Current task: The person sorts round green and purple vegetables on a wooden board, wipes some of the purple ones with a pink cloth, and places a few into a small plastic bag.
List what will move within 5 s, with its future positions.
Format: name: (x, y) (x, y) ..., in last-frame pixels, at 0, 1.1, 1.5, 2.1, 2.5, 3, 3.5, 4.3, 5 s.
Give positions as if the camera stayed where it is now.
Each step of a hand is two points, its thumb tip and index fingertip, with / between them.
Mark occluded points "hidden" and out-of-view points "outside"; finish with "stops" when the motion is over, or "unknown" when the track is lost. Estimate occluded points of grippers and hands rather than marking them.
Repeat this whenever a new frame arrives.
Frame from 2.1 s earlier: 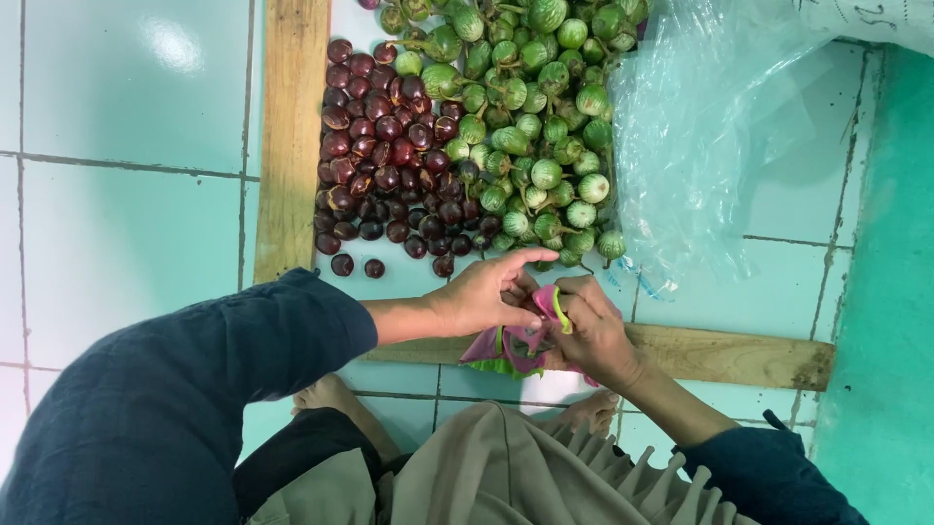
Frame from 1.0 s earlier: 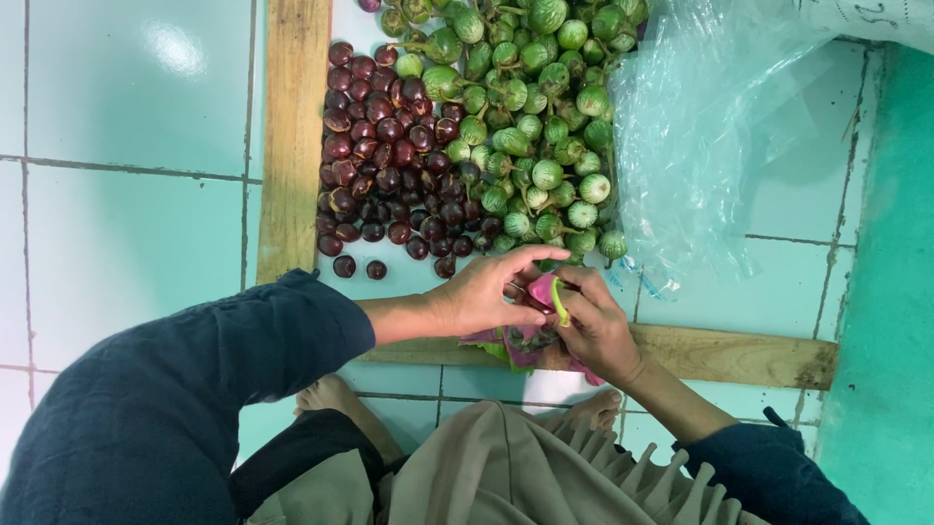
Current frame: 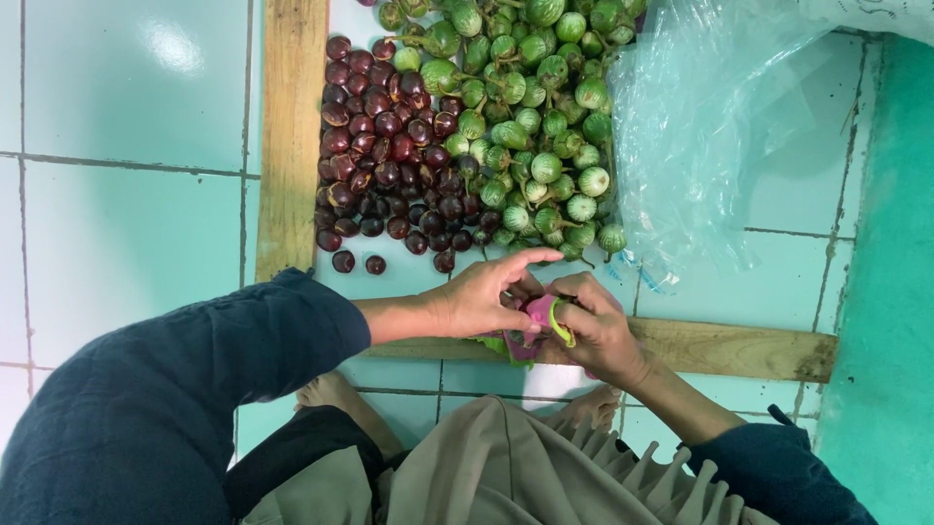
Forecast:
pink cloth with green trim: (537, 324) (544, 311) (544, 311) (539, 309) (543, 309) (549, 309) (557, 313) (565, 311) (555, 304)
round dark purple vegetable: (525, 303) (544, 282) (542, 282) (531, 284) (534, 280) (540, 276) (552, 289) (565, 290) (556, 276)
left hand: (540, 330)/(558, 252) (550, 293)/(554, 267) (545, 298)/(553, 268) (537, 305)/(547, 262) (544, 304)/(551, 263) (548, 293)/(556, 257) (551, 307)/(555, 235) (568, 308)/(568, 257) (560, 292)/(565, 235)
right hand: (533, 320)/(553, 321) (551, 294)/(563, 274) (548, 296)/(560, 278) (551, 297)/(550, 281) (554, 296)/(558, 286) (550, 296)/(562, 275) (549, 314)/(576, 290) (553, 314)/(587, 286) (549, 300)/(574, 265)

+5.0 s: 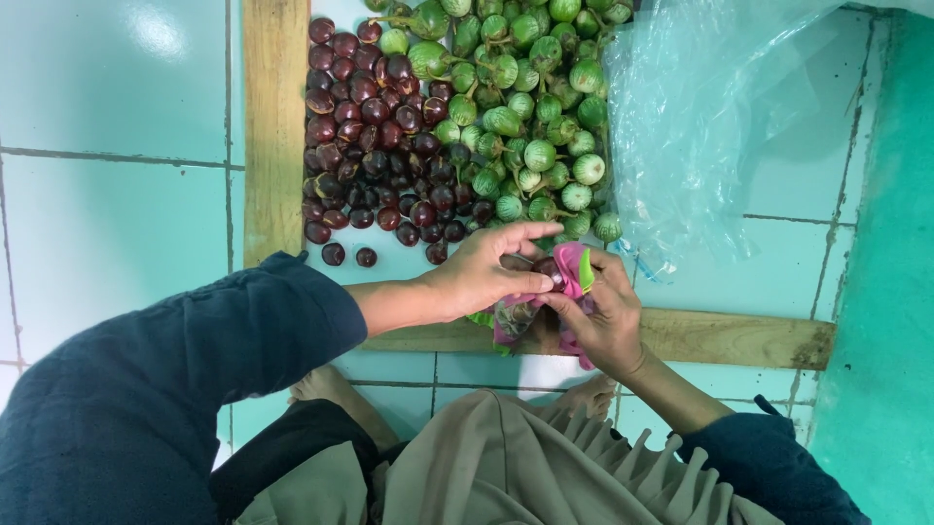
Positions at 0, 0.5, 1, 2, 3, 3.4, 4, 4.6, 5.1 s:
pink cloth with green trim: (547, 299) (544, 302) (545, 309) (563, 315) (583, 323) (576, 321) (584, 320) (573, 321) (582, 326)
round dark purple vegetable: (547, 271) (542, 267) (535, 279) (555, 288) (602, 279) (595, 277) (599, 273) (592, 262) (630, 272)
left hand: (552, 287)/(557, 228) (549, 277)/(544, 202) (547, 302)/(548, 220) (574, 312)/(565, 236) (611, 266)/(610, 284) (599, 269)/(608, 268) (606, 263)/(607, 264) (588, 271)/(599, 258) (623, 278)/(629, 255)
right hand: (541, 294)/(566, 258) (546, 286)/(570, 276) (538, 304)/(566, 288) (549, 314)/(580, 302) (619, 284)/(622, 270) (614, 283)/(616, 272) (624, 270)/(624, 262) (598, 286)/(611, 283) (630, 287)/(646, 261)

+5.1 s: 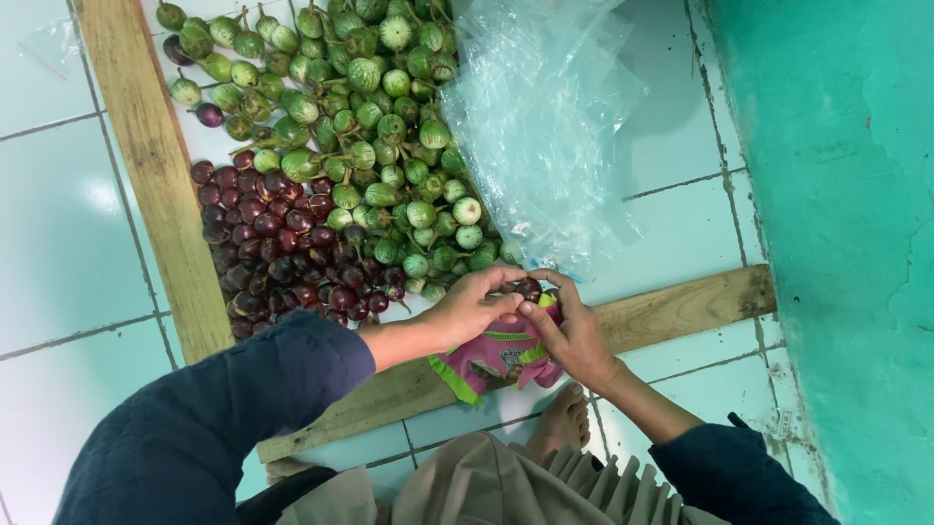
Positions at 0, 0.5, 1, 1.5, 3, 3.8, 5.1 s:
pink cloth with green trim: (498, 356) (503, 349) (508, 347) (485, 348) (467, 357) (488, 345) (448, 323)
round dark purple vegetable: (525, 290) (548, 302) (545, 317) (515, 301) (413, 307) hidden (373, 217)
small clear plastic bag: hidden hidden hidden (413, 234) (368, 338) (383, 384) (410, 208)
left hand: (518, 299)/(524, 273) (558, 247)/(579, 236) (563, 82)/(567, 61) (426, 194)/(447, 151) (371, 325)/(388, 288) (414, 385)/(426, 355) (354, 299)/(366, 300)
right hand: (527, 305)/(537, 275) (542, 309)/(553, 292) (535, 325)/(532, 301) (512, 318)/(511, 281) (435, 321)/(429, 287) (400, 364)/(407, 367) (437, 351)/(435, 338)

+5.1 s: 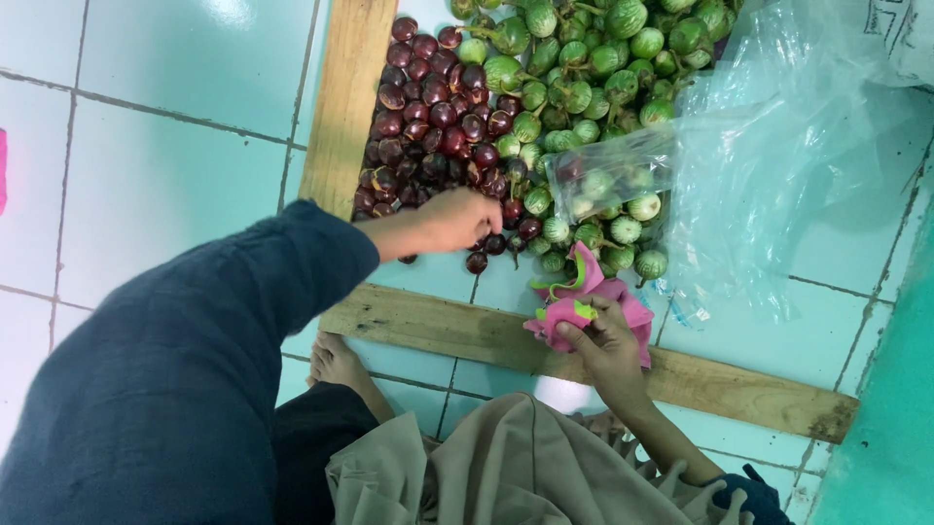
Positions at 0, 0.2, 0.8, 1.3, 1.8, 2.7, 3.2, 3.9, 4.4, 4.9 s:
pink cloth with green trim: (587, 306) (582, 307) (588, 309) (611, 305) (617, 294) (621, 304) (631, 318) (606, 295) (611, 293) (600, 299)
round dark purple vegetable: hidden hidden hidden (558, 304) (578, 298) (584, 305) (588, 301) (578, 317) (572, 308) (578, 299)
left hand: (488, 234)/(497, 240) (480, 264)/(487, 263) (475, 243)/(475, 235) (575, 297)/(577, 288) (587, 292)/(585, 287) (615, 300)/(595, 260) (602, 284)/(585, 264) (597, 302)/(583, 295) (583, 306)/(580, 281) (590, 305)/(606, 273)
right hand: (563, 326)/(563, 313) (551, 324)/(555, 316) (609, 300)/(601, 302) (565, 319)/(580, 279) (595, 305)/(598, 277) (584, 323)/(607, 282) (621, 300)/(640, 287) (597, 313)/(603, 279) (647, 278)/(634, 269) (596, 308)/(611, 270)

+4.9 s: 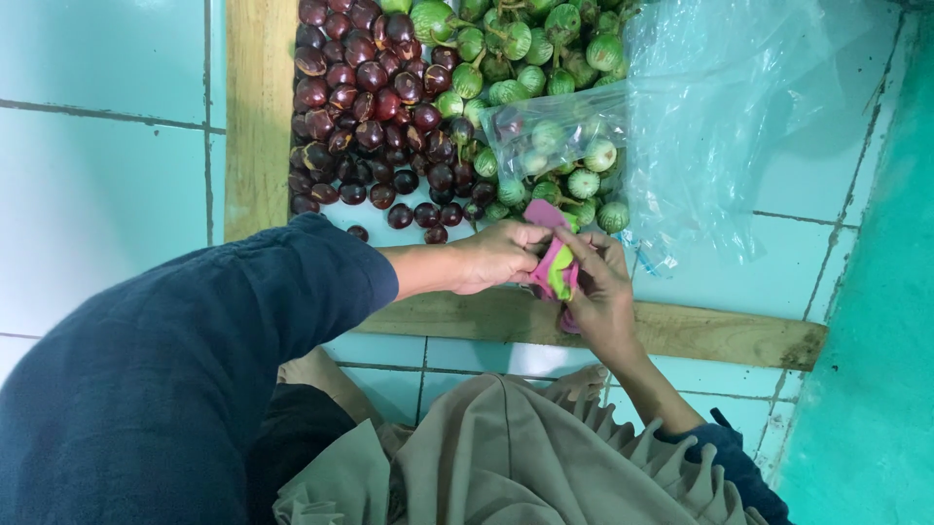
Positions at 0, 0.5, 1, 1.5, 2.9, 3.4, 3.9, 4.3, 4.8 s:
pink cloth with green trim: (555, 262) (565, 271) (561, 269) (564, 272) (563, 274) (564, 271) (573, 267) (560, 267) (566, 276)
round dark purple vegetable: (534, 264) (542, 267) (541, 264) (544, 272) (538, 277) (542, 283) (544, 263) (533, 274) (542, 276)
left hand: (545, 270)/(561, 232) (544, 275)/(557, 256) (540, 274)/(548, 256) (537, 277)/(550, 265) (548, 293)/(548, 265) (544, 296)/(550, 269) (541, 274)/(560, 247) (537, 290)/(565, 259) (532, 294)/(574, 243)
right hand: (552, 272)/(562, 230) (555, 275)/(565, 250) (541, 294)/(556, 252) (550, 289)/(562, 266) (541, 287)/(556, 268) (567, 259)/(573, 279) (585, 262)/(582, 241) (558, 277)/(573, 249) (555, 283)/(555, 275)

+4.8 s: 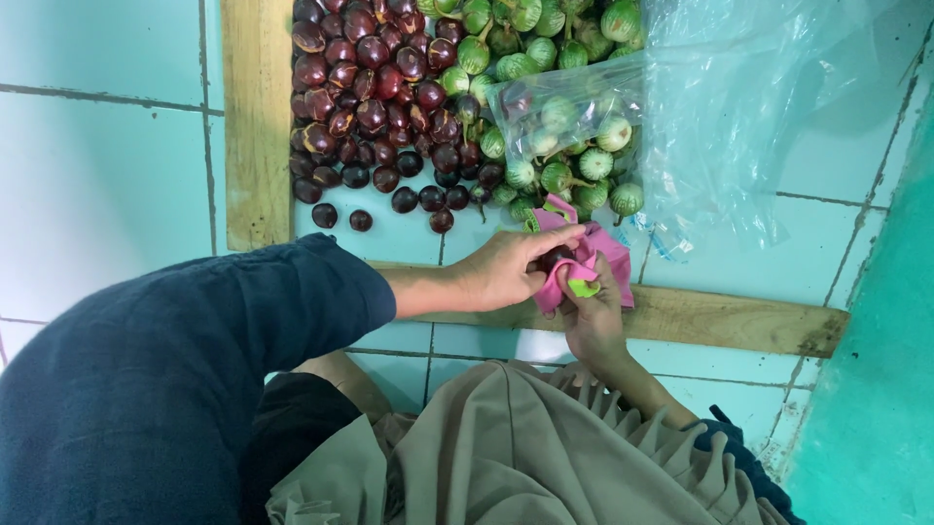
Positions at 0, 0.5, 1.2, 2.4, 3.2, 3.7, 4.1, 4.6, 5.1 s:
pink cloth with green trim: (578, 260) (580, 257) (577, 268) outside (820, 277) (559, 269) (565, 254) (568, 233) (574, 224)
round dark purple vegetable: (553, 260) (545, 264) (554, 279) outside (817, 310) (562, 251) (540, 248) (556, 226) (575, 241)
left hand: (542, 278)/(587, 225) (550, 285)/(577, 223) (542, 292)/(581, 250) outside (901, 343)/(875, 253) (590, 260)/(573, 206) (581, 243)/(584, 204) (578, 253)/(566, 196) (581, 261)/(578, 197)
right hand: (566, 267)/(566, 258) (576, 256)/(579, 256) (547, 300)/(577, 286) (899, 431)/outside (908, 274)/(861, 278) (608, 261)/(572, 268) (594, 263)/(583, 241) (617, 233)/(600, 228) (631, 206)/(616, 206)

